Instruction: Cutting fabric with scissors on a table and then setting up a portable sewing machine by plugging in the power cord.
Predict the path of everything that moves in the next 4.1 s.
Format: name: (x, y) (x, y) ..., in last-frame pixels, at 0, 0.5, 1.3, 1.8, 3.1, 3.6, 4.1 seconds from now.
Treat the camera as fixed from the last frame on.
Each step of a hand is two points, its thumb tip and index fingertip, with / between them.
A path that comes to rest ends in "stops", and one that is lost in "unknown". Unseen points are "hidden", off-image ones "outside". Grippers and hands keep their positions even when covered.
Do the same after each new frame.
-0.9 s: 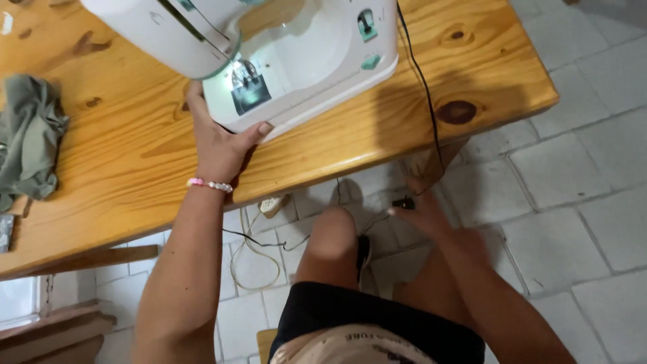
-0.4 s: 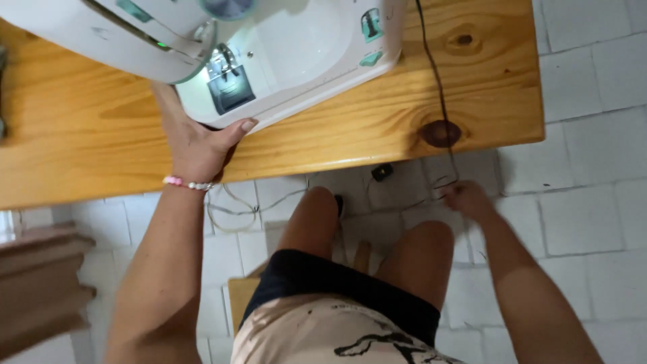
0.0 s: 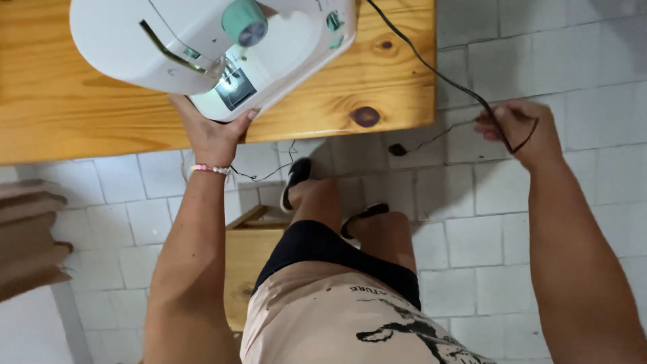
white and teal portable sewing machine: (217, 49) (274, 1) outside outside (309, 27) (300, 56) outside
black cord with small black box end: (485, 106) (497, 111) outside outside outside outside outside
left hand: (258, 106)/(188, 74) (301, 95)/(238, 90) (372, 12)/(326, 28) outside/(332, 25) (350, 42)/(333, 74) (353, 64)/(334, 90) (340, 37)/(340, 72)
right hand: (494, 110)/(485, 118) outside/(561, 10) outside outside outside outside outside

